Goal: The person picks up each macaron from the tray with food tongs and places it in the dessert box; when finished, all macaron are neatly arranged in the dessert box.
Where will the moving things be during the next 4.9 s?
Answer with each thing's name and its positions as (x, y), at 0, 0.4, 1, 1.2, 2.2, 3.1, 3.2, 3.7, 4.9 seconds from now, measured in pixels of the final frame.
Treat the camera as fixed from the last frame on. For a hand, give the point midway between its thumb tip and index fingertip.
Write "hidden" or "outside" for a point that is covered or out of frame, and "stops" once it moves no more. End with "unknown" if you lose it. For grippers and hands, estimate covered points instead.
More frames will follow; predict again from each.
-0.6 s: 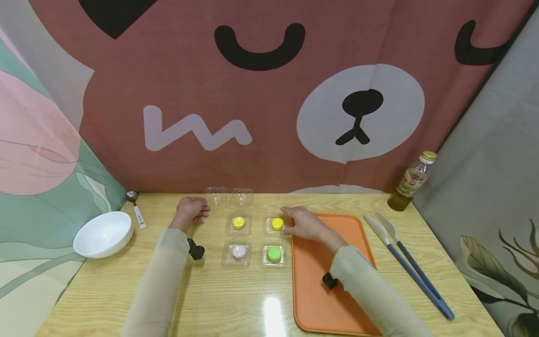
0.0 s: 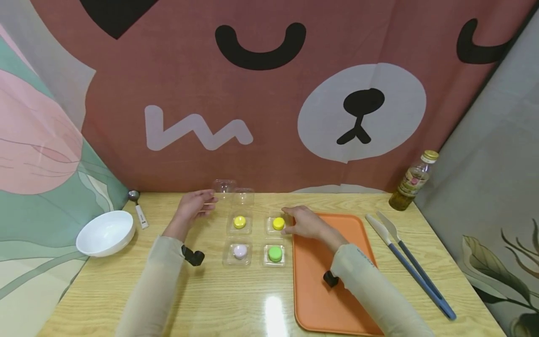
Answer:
clear plastic dessert box lid: (225, 190) (241, 187) (261, 192) (265, 193) (282, 194) (281, 202) (282, 202) (284, 205) (279, 217)
left hand: (215, 192) (231, 190) (250, 195) (255, 196) (273, 204) (273, 199) (275, 201) (278, 204) (275, 212)
right hand: (283, 220) (283, 221) (283, 221) (284, 217) (291, 195) (293, 197) (294, 198) (293, 200) (283, 215)

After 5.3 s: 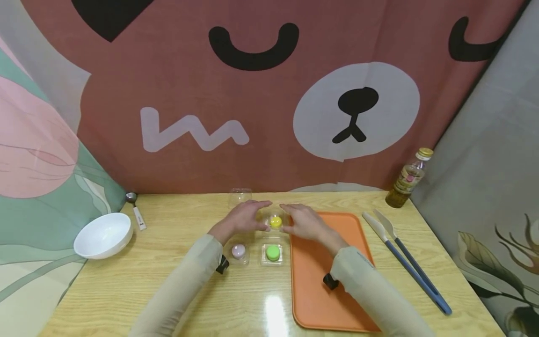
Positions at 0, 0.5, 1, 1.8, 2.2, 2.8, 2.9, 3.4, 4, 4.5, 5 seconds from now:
clear plastic dessert box lid: (241, 197) (241, 197) (241, 197) (241, 197) (241, 197) (241, 197) (240, 197) (241, 197) (239, 193) (261, 187) (275, 192)
left hand: (273, 216) (271, 218) (270, 220) (270, 219) (262, 201) (228, 197) (229, 200) (231, 201) (230, 194) (251, 190) (265, 196)
right hand: (281, 217) (282, 220) (282, 220) (283, 219) (286, 222) (280, 250) (280, 251) (279, 252) (279, 252) (279, 252) (289, 209)

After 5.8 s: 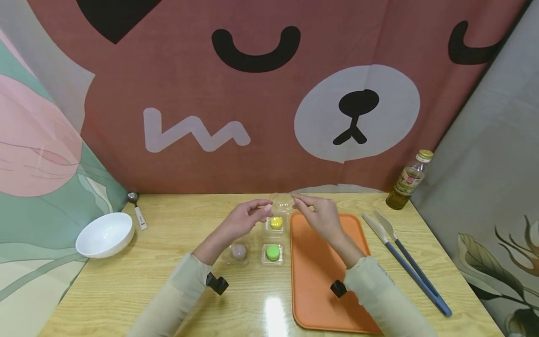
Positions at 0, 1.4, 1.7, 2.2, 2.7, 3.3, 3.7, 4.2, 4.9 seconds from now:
clear plastic dessert box lid: (282, 204) (278, 210) (277, 215) (276, 221) (274, 228) (272, 240) (272, 248) stops
left hand: (275, 205) (272, 205) (271, 210) (272, 221) (270, 228) (267, 238) (267, 244) (266, 249) (266, 249)
right hand: (295, 199) (288, 210) (287, 213) (287, 218) (284, 227) (282, 239) (282, 245) stops

